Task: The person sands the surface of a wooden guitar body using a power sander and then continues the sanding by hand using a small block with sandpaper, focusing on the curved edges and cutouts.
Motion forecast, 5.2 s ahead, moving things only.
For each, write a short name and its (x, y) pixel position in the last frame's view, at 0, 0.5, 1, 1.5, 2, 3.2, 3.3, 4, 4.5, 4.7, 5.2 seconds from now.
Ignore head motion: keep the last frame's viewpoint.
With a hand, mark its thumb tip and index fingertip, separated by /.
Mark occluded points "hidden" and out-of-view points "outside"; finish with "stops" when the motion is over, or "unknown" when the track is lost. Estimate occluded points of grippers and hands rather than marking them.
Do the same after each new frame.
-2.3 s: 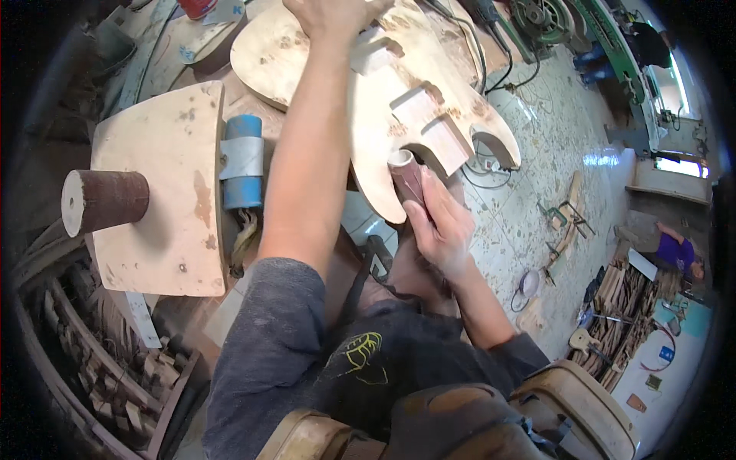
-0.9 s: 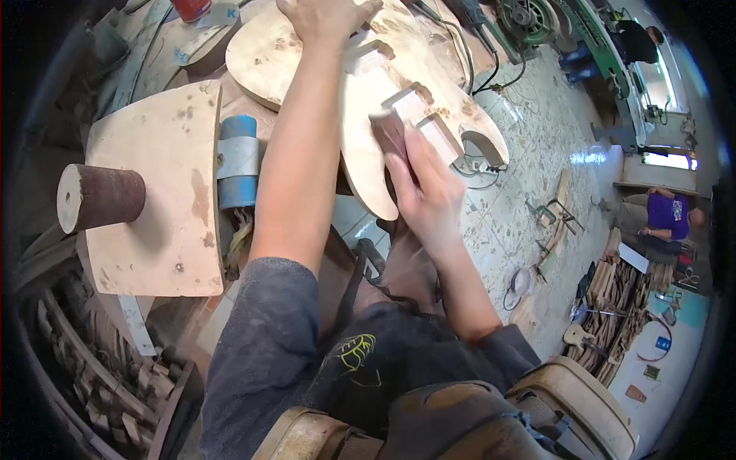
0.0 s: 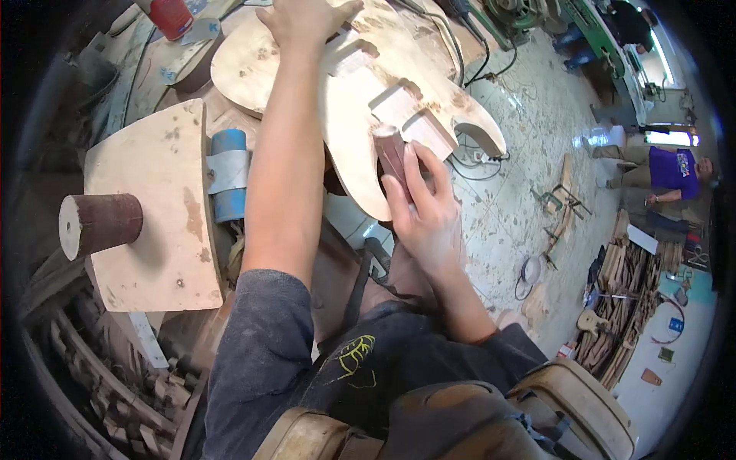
white tube wrapped in maroon sandpaper: (394, 160) (407, 166) (404, 168) (406, 167) (412, 149) (405, 163) (401, 135) (402, 157) (400, 157) (399, 169) (405, 162)
right hand: (394, 173)/(411, 142) (404, 171)/(423, 144) (403, 176)/(421, 146) (402, 176)/(421, 148) (404, 163)/(424, 135) (403, 179)/(422, 149) (395, 157)/(415, 127) (395, 158)/(410, 128) (396, 166)/(407, 136) stops

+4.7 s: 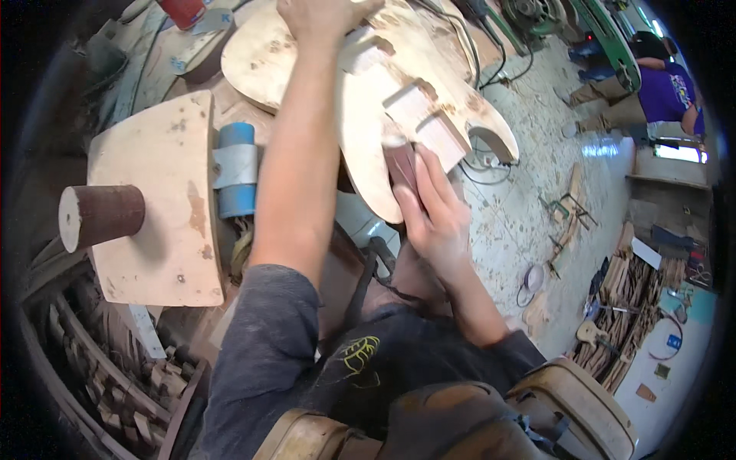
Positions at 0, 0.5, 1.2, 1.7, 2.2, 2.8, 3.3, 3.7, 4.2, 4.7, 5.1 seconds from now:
white tube wrapped in maroon sandpaper: (404, 172) (410, 165) (437, 161) (397, 130) (404, 141) (400, 168) (407, 159) (407, 153) (464, 240) (449, 244) (448, 242)
left hand: outside (369, 3)/outside (376, 1)/outside (377, 2)/outside (375, 3)/outside (373, 3)/outside (379, 3)/outside (377, 3)/outside (362, 9)/outside (397, 158)/(385, 105) (399, 175)/(387, 137)
right hand: (399, 172)/(411, 143) (399, 171)/(416, 140) (431, 175)/(454, 146) (400, 165)/(417, 135) (400, 171)/(416, 143) (399, 175)/(414, 144) (407, 162)/(425, 136) (404, 165)/(425, 139) (460, 243)/(478, 219) (458, 229)/(450, 215) (457, 229)/(449, 214)

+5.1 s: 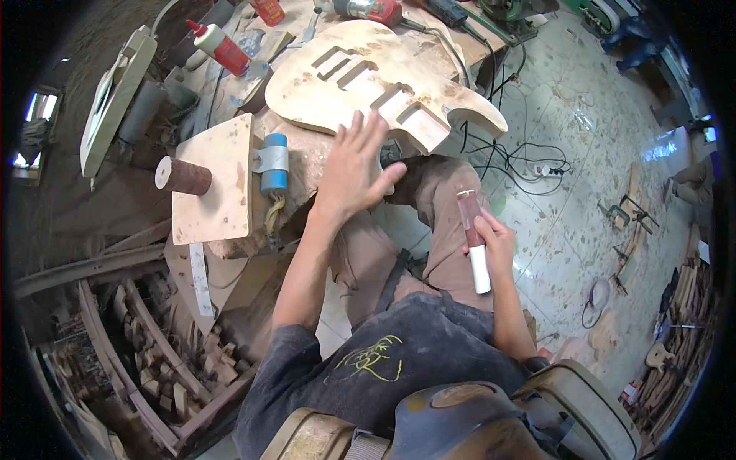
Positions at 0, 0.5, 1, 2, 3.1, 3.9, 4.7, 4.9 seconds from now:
white tube wrapped in maroon sandpaper: (474, 233) (424, 171) (411, 157) (400, 157) (396, 129) (405, 171) (405, 161) (390, 126)
left hand: (398, 160)/(389, 134) (343, 86)/(329, 70) (344, 55)/(310, 49) (335, 48)/(309, 47) (338, 57)/(322, 54) (338, 53)/(319, 56) (342, 52)/(312, 47) (343, 52)/(314, 47)
right hand: (479, 218)/(475, 208) (423, 181)/(432, 155) (409, 168)/(421, 140) (396, 158)/(404, 130) (397, 146)/(402, 118) (410, 185)/(409, 154) (402, 173)/(413, 145) (389, 148)/(400, 121)

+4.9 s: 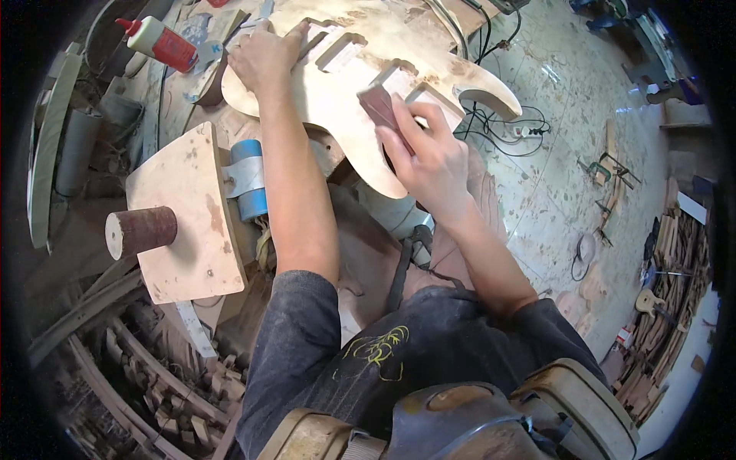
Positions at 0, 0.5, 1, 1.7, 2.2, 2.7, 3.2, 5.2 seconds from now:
white tube wrapped in maroon sandpaper: (384, 116) (405, 157) (411, 161) (388, 163) (517, 201) (505, 190) (467, 176) (407, 151)
left hand: (303, 28)/(265, 27) (302, 28)/(264, 27) (304, 25)/(264, 26) (305, 27)/(267, 26) (352, 74)/(319, 45) (359, 107)/(331, 80) (306, 49)/(285, 42) (310, 21)/(272, 22)
right hand: (385, 142)/(396, 109) (411, 169)/(413, 136) (424, 178)/(415, 146) (416, 176)/(405, 142) (518, 200)/(521, 180) (506, 189)/(508, 168) (468, 185)/(476, 158) (404, 150)/(413, 118)

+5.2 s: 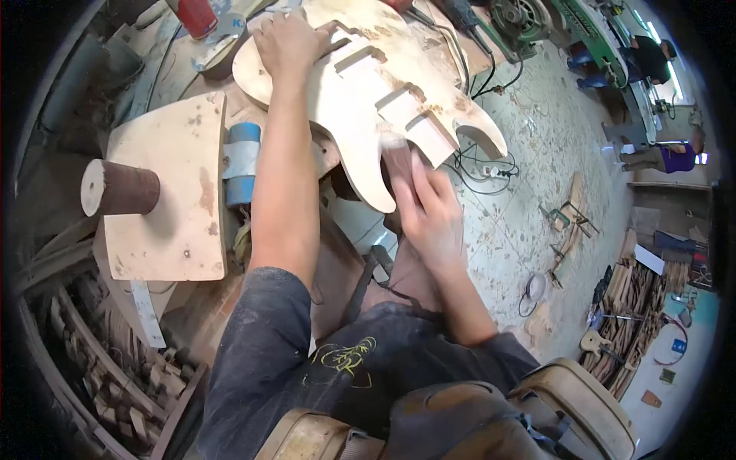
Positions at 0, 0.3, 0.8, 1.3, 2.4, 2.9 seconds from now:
white tube wrapped in maroon sandpaper: (401, 170) (414, 167) (388, 121) (389, 127) (389, 130) (392, 137)
left hand: (338, 22)/(301, 13) (334, 26)/(299, 16) (334, 31)/(306, 24) (338, 34)/(314, 24) (338, 24)/(304, 15) (330, 23)/(299, 11)
right hand: (398, 169)/(414, 141) (409, 180)/(427, 152) (385, 152)/(399, 118) (388, 148)/(403, 116) (389, 156)/(405, 122) (388, 148)/(406, 119)

